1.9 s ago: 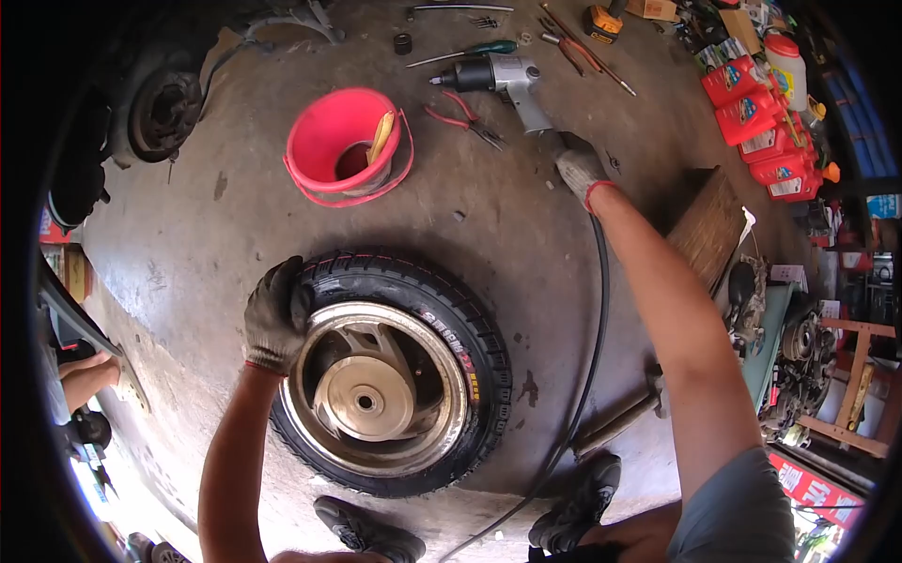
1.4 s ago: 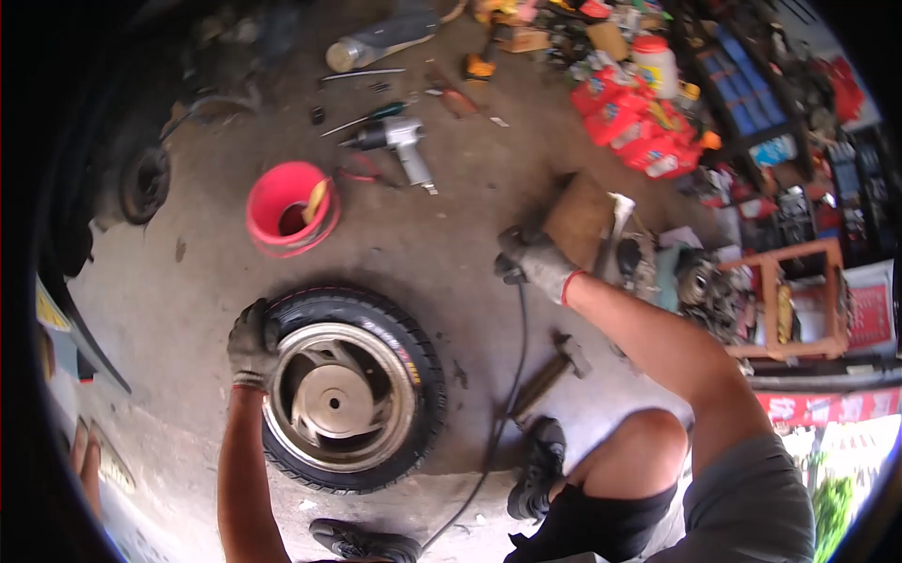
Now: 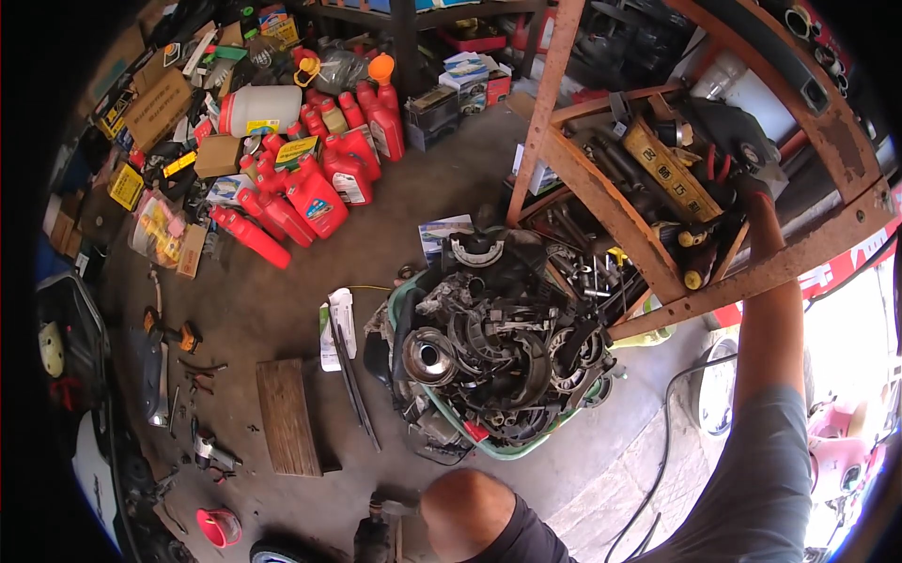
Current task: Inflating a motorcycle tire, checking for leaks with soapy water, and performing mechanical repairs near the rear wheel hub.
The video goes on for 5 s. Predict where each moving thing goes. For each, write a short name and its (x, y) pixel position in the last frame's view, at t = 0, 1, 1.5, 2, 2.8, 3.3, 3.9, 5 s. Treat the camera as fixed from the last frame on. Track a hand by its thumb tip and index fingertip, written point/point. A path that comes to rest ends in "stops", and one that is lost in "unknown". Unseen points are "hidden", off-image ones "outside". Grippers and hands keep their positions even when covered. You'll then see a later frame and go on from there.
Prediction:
black air hose with coupler: (662, 450) (331, 557) outside outside outside outside outside outside
tire inflator gun with pressure gauge: hidden hidden (857, 406) (869, 338) (864, 350) outside outside outside
left hand: (386, 526)/(383, 525) (352, 538)/(355, 527) (327, 561)/(333, 553) (333, 553)/(339, 546) (346, 529)/(351, 523) (346, 538)/(353, 530) outside outside

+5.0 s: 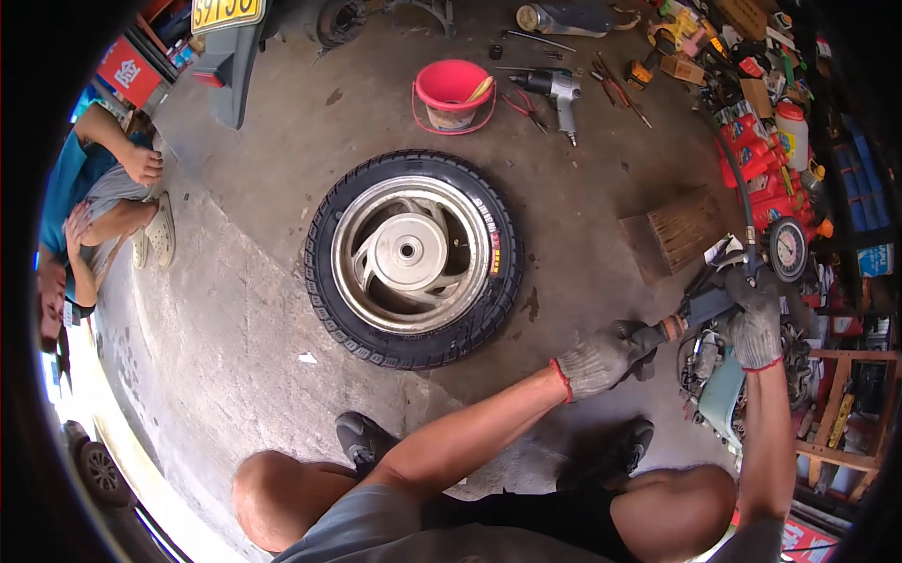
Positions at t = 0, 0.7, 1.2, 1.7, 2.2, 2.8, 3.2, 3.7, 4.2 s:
motorcycle wheel with black tire and silver rim: (411, 258) (411, 257) (423, 257) (385, 235) (373, 232) (382, 230) (380, 232) stops
black air hose with coupler: (651, 336) (557, 467) (507, 448) stops
tire inflator gun with pressure gauge: (747, 274) (647, 328) (632, 315) (632, 315) (588, 299) (508, 307) (522, 312) stops
left hand: (654, 335)/(641, 363) (316, 280)/(299, 254) (367, 331)/(350, 336) (287, 237)/(273, 225) (391, 285)/(393, 259) (410, 282)/(403, 261) (405, 275)/(410, 261) (428, 269)/(427, 248) (418, 267)/(419, 248)
right hand: (728, 269)/(724, 262) (644, 341)/(648, 330) (492, 212)/(518, 213) (536, 234)/(539, 215) (538, 212)/(520, 177) (425, 232)/(426, 232) (428, 246)/(439, 243) (427, 247)/(439, 241) (418, 253)/(430, 245)

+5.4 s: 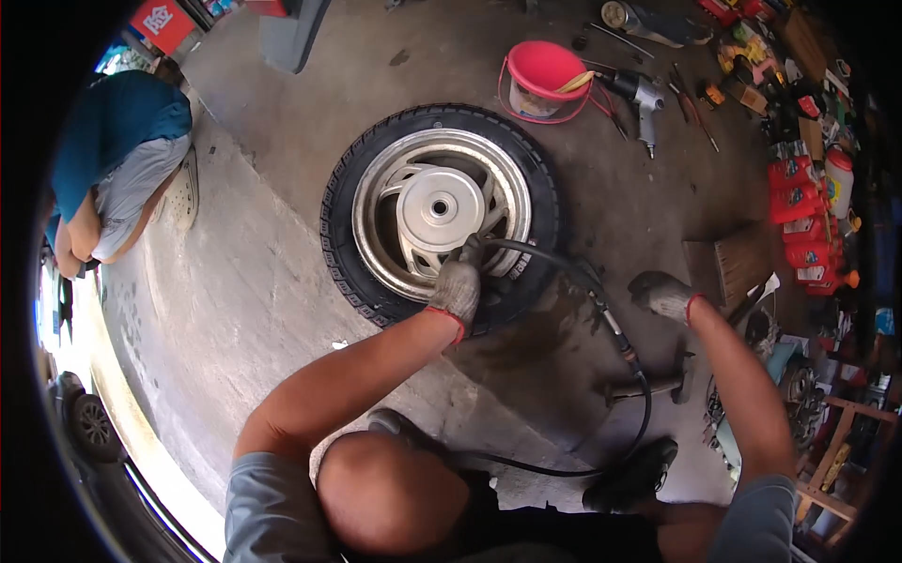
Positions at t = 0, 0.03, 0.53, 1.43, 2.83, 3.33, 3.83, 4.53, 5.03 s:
tire inflator gun with pressure gauge: (606, 312) (607, 313) (616, 329) (613, 352) (607, 331) (605, 345) stops
left hand: (481, 237)/(501, 246) (480, 236)/(501, 248) (469, 229)/(491, 241) (480, 238)/(487, 244) (477, 256)/(479, 251) (447, 320)/(445, 269) (443, 332)/(443, 276) (358, 288)/(346, 289) (363, 292)/(349, 305)
right hand: (627, 295)/(619, 287) (625, 304)/(618, 298) (615, 328)/(609, 333) (635, 344)/(602, 341) (614, 332)/(601, 330) (531, 264)/(541, 263) (528, 276)/(536, 270) (511, 264)/(519, 262) (525, 270)/(536, 268)

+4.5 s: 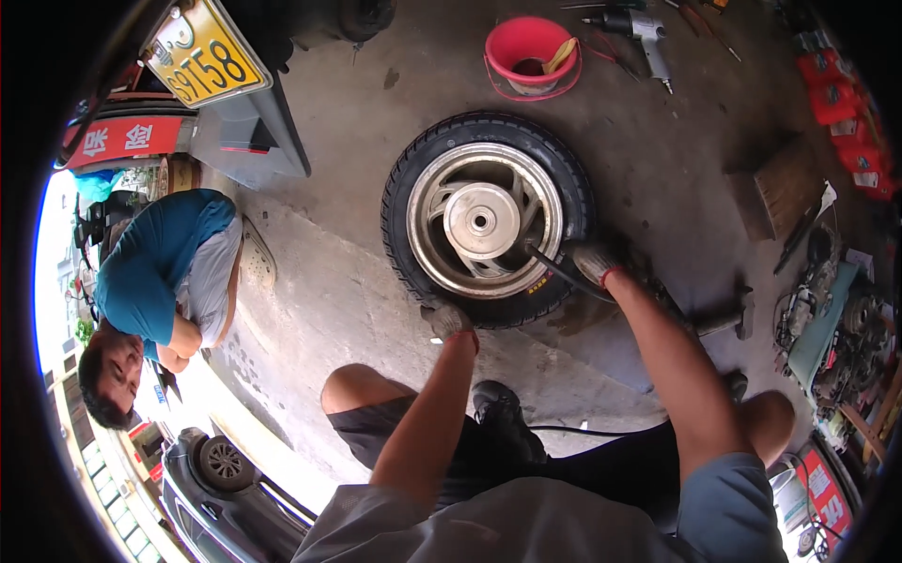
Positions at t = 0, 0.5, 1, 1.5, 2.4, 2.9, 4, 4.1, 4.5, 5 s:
left hand: (437, 294)/(428, 294) (442, 296)/(435, 306) (431, 289)/(432, 299) (449, 277)/(430, 310) (441, 267)/(425, 305) (491, 266)/(468, 264) (523, 241)/(511, 243) stops
right hand: (557, 245)/(567, 236) (569, 249)/(581, 241) (569, 246)/(579, 235) (569, 211)/(582, 211) (689, 272)/(685, 269) (666, 294)/(666, 304) (685, 313)/(661, 313) (683, 314)/(660, 314) (681, 313)/(659, 315) (683, 308)/(660, 307)

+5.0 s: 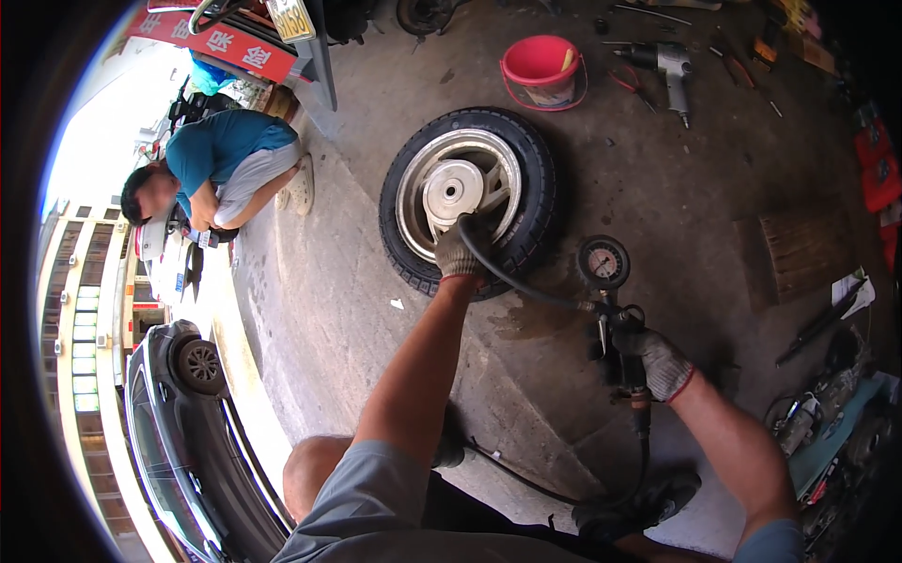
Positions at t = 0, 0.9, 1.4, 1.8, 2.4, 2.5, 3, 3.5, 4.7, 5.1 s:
tire inflator gun with pressure gauge: (612, 321) (609, 315) (605, 310) stops

